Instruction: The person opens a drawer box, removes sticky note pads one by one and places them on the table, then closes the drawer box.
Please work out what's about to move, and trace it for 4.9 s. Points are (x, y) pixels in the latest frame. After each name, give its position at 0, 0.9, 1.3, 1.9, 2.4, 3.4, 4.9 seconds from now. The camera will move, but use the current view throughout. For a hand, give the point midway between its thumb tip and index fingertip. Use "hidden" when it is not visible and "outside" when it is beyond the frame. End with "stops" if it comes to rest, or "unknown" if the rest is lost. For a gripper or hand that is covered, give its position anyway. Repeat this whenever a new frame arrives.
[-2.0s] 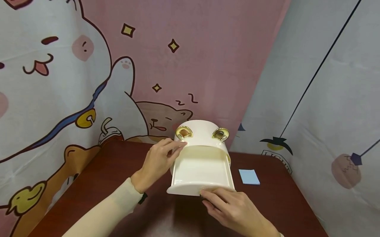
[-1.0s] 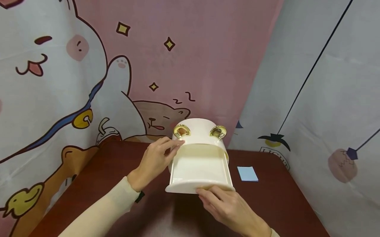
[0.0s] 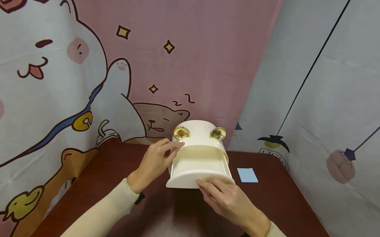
white arch-front drawer with gold knob: (200, 175) (200, 167) (199, 163) (199, 161) (199, 158) (199, 156) (200, 155)
right hand: (203, 188) (203, 177) (203, 172) (203, 167) (201, 165) (201, 161) (199, 173)

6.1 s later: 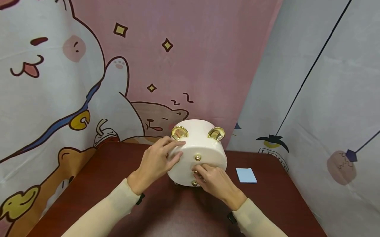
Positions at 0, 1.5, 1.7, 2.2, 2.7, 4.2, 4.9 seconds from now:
right hand: (198, 174) (198, 175) (198, 176) (198, 178) (198, 180) (199, 186) (199, 188)

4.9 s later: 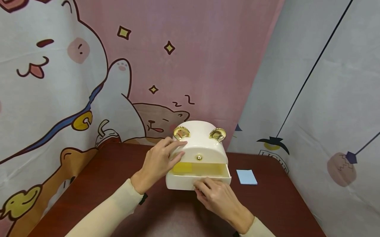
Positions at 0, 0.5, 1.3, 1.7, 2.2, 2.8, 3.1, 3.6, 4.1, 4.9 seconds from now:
white rectangular drawer with gold knob: (198, 176) (199, 178) (198, 180) (198, 181) (199, 183) (199, 186) stops
right hand: (200, 188) (199, 190) (199, 194) (198, 197) (199, 199) (200, 205) (200, 206) (199, 207) (201, 202) (207, 180)

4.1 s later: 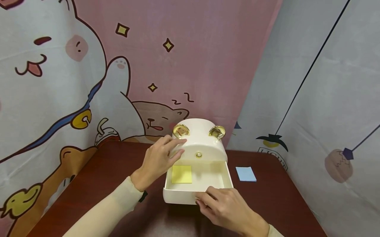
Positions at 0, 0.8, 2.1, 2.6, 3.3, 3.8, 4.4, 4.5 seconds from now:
right hand: (201, 199) (207, 177) (191, 169) (185, 176) (185, 187) stops

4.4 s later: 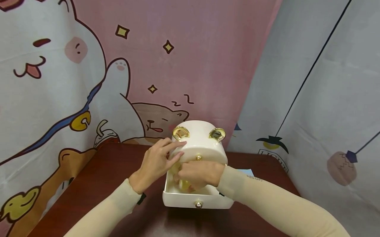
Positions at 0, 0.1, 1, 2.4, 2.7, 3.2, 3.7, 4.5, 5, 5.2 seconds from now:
yellow sticky note pad: (183, 182) (183, 182) (185, 184) (191, 177) (195, 175) (205, 169) (215, 165) (230, 161) (238, 163) (241, 165)
right hand: (187, 190) (187, 189) (187, 192) (192, 181) (195, 179) (204, 174) (214, 170) (231, 166) (238, 166) (241, 167)

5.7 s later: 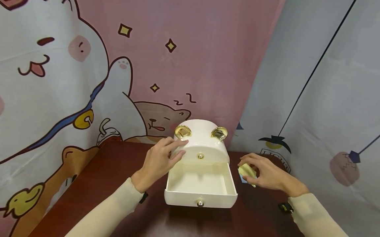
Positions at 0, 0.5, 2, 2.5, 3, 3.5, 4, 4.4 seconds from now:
yellow sticky note pad: (248, 174) (250, 180) (252, 192) stops
right hand: (247, 173) (249, 182) (253, 198) (251, 197) (247, 185) (249, 176) (241, 182) (230, 191)

